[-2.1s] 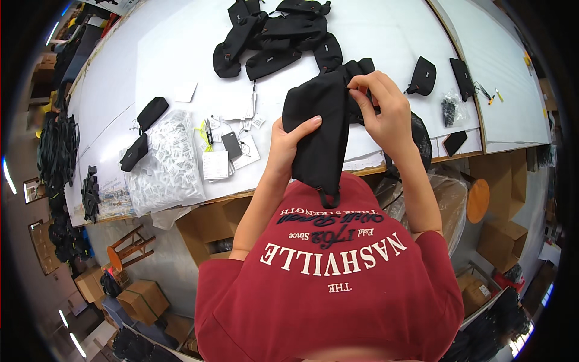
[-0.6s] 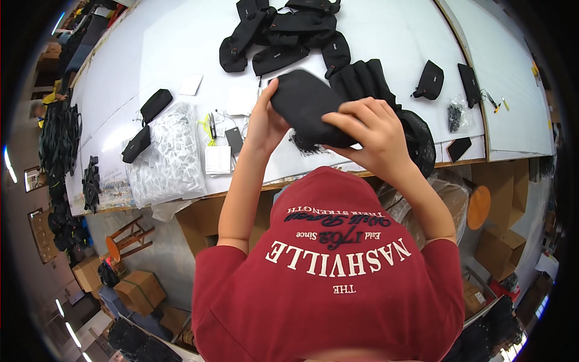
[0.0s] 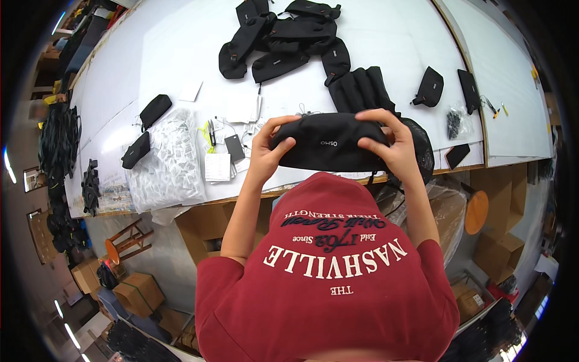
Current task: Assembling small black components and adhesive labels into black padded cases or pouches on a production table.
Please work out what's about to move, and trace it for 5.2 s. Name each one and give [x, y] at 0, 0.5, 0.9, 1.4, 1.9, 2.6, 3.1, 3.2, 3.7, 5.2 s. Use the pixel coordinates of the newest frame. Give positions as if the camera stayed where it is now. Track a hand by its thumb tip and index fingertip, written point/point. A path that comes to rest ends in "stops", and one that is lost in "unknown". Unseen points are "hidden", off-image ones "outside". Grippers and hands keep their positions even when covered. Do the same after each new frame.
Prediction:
black zippered pouch: [329, 142] [369, 85] [386, 89] [391, 89] stops
black and white hang tag: [217, 167] [217, 167] [217, 167] [217, 167] [217, 167] [223, 160] [258, 164] [271, 166] [313, 168] [362, 97]
thin black tag string: hidden hidden hidden hidden [322, 126] [290, 163] [275, 151] [285, 149] [321, 150] [362, 106]
left hand: [296, 138]/[296, 119] [283, 141]/[278, 135] [295, 154]/[286, 149] [295, 152]/[290, 151] [302, 186]/[298, 184] [236, 169]/[208, 154] [261, 162]/[259, 151] [276, 162]/[276, 151] [312, 163]/[311, 155] [324, 90]/[317, 89]
right hand: [359, 141]/[362, 115] [391, 104]/[393, 92] [400, 113]/[394, 99] [341, 134]/[340, 134] [333, 116]/[323, 123] [291, 156]/[290, 168] [277, 158]/[280, 166] [287, 156]/[292, 161] [325, 156]/[329, 162] [363, 106]/[362, 110]

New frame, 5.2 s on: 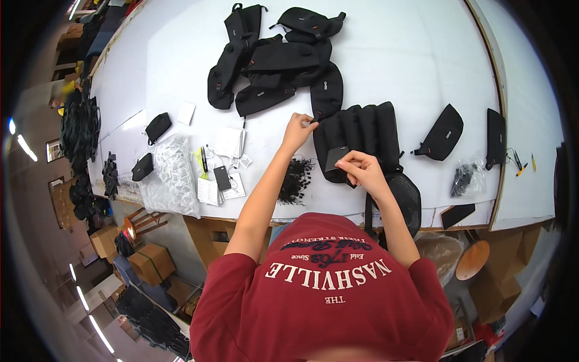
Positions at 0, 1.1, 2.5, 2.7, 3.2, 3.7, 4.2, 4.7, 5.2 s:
black zippered pouch: [327, 91] [312, 177] hidden hidden hidden [330, 243] [314, 246] [303, 245] [290, 253]
black and white hang tag: [337, 159] [309, 221] [304, 281] [307, 279] [309, 287] hidden hidden hidden [366, 248]
thin black tag string: [341, 163] [324, 203] [313, 262] [314, 262] hidden hidden hidden hidden hidden
left hand: [317, 122]/[311, 119] [299, 194]/[302, 192] [305, 263]/[305, 260] [308, 261]/[306, 259] [317, 275]/[317, 270] [315, 242]/[320, 233] [303, 241]/[308, 242] [288, 240]/[290, 235] [279, 250]/[277, 242]
right hand: [341, 164]/[341, 167] [338, 201]/[340, 198] [317, 266]/[323, 258] [316, 265]/[322, 257] [326, 258]/[324, 250] [334, 233]/[341, 230] [332, 250]/[337, 247] [332, 253]/[332, 246] [390, 252]/[378, 235]

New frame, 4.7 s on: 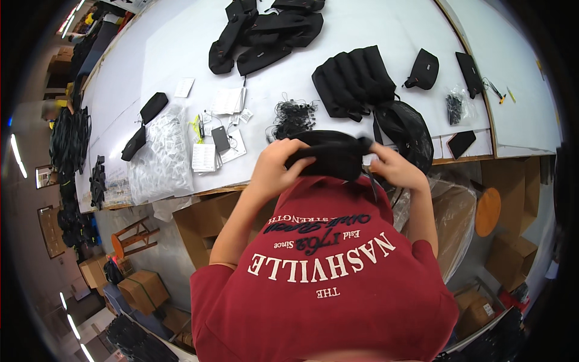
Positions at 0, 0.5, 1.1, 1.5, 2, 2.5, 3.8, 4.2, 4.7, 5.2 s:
black zippered pouch: [327, 154] [313, 168] [330, 173] [337, 163] [326, 160] [335, 128] [317, 136] [301, 115] [302, 108] [317, 126]
black and white hang tag: hidden [400, 103] [375, 103] [345, 114] hidden hidden hidden hidden hidden hidden
left hand: [306, 161]/[308, 152] [297, 174]/[292, 174] [319, 177]/[310, 172] [315, 164]/[312, 155] [270, 102]/[268, 96] [280, 94]/[279, 88] [313, 115]/[318, 112] [292, 98]/[303, 99] [288, 101]/[304, 98] [321, 147]/[320, 127]
right hand: [363, 153]/[359, 155] [422, 126]/[403, 111] [377, 101]/[367, 108] [349, 112]/[359, 126] [339, 174]/[349, 167] [349, 148]/[353, 142] [343, 129]/[346, 126] [327, 171]/[328, 167] [335, 150]/[335, 146] [351, 140]/[353, 136]

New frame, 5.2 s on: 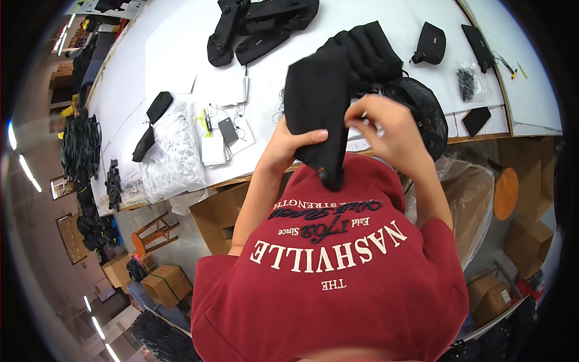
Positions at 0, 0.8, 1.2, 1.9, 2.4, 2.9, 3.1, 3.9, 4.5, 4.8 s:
black zippered pouch: [318, 110] [298, 93] [296, 95] [328, 119] [407, 25] [397, 42] stops
black zippered pouch: [431, 43] [431, 43] [431, 43] [431, 43] [431, 43] [436, 58] [428, 48] [428, 89] [427, 79] [412, 67]
black zippered pouch: [478, 47] [478, 47] [478, 47] [478, 47] [478, 47] [478, 47] [478, 47] [478, 52] [465, 46] [431, 39]
left hand: [325, 133]/[323, 111] [307, 113]/[308, 99] [303, 112]/[305, 98] [291, 113]/[291, 103] [314, 79]/[322, 81] [325, 91]/[312, 84] [336, 87]/[317, 80] [334, 90]/[319, 80] [431, 59]/[444, 56] [411, 58]/[419, 50]
right hand: [354, 123]/[356, 118] [333, 149]/[333, 143] [331, 155]/[331, 149] [360, 115]/[357, 101] [417, 60]/[416, 39] [437, 59]/[454, 64] [424, 52]/[431, 43] [476, 68]/[493, 66] [470, 54]/[472, 54] [435, 51]/[442, 49]

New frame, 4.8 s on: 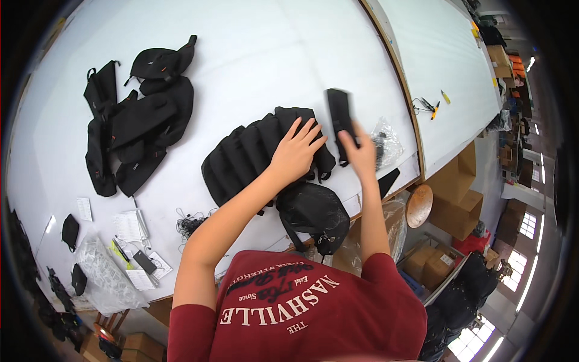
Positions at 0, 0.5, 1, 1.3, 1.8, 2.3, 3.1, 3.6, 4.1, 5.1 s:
black zippered pouch: [341, 119] [327, 130] [333, 123] [333, 140] stops
black zippered pouch: [143, 119] [143, 119] [143, 119] [150, 117] [165, 157] stops
black zippered pouch: [139, 172] [139, 172] [139, 172] [133, 174] [150, 197] stops
black and white hang tag: [139, 279] [139, 279] [139, 279] [139, 279] [139, 279] [139, 276] [134, 273] [122, 293] [145, 343] [151, 326]
thin black tag string: hidden hidden hidden hidden hidden hidden [174, 272] [167, 284] [150, 302] [164, 279]
left hand: [312, 151]/[323, 138] [325, 159]/[318, 128] [160, 131]/[144, 102] [157, 141]/[150, 113] [176, 189]/[153, 176] [153, 253]/[136, 251] [143, 260]/[137, 258] [128, 267]/[122, 261] [158, 306]/[146, 295] [170, 293]/[159, 281]
right hand: [344, 133]/[352, 121] [335, 144]/[336, 133] [336, 134]/[345, 116] [332, 141]/[345, 119] [240, 220]/[237, 215] [200, 249]/[199, 247] [178, 271]/[179, 270] [166, 285]/[170, 285] [153, 304]/[155, 303] [168, 282]/[169, 279]

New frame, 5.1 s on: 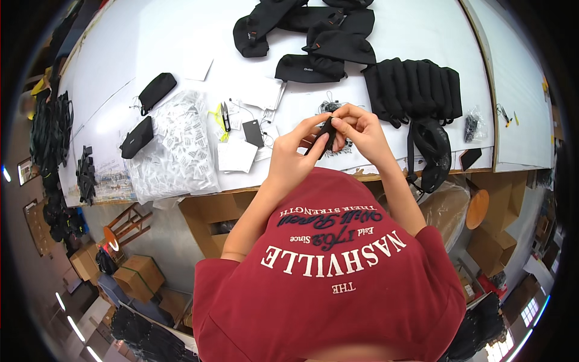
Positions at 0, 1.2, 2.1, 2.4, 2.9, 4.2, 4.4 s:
black zippered pouch: [344, 46] [344, 46] [344, 46] [344, 46] [344, 46] [347, 47] [360, 52]
black and white hang tag: [325, 135] [343, 176] [369, 136] [374, 132] [378, 137] [393, 133] [412, 142]
thin black tag string: [331, 118] [343, 136] [362, 122] [363, 120] [366, 123] [382, 120] [393, 123]
left hand: [324, 139]/[327, 115] [333, 155]/[340, 133] [353, 141]/[356, 117] [358, 137]/[362, 115] [360, 140]/[364, 118] [342, 56]/[339, 53] [362, 60]/[366, 55]
right hand: [334, 122]/[332, 123] [344, 142]/[346, 140] [363, 124]/[362, 125] [365, 122]/[366, 122] [367, 125]/[368, 127] [388, 115]/[380, 121] [400, 123]/[393, 126]

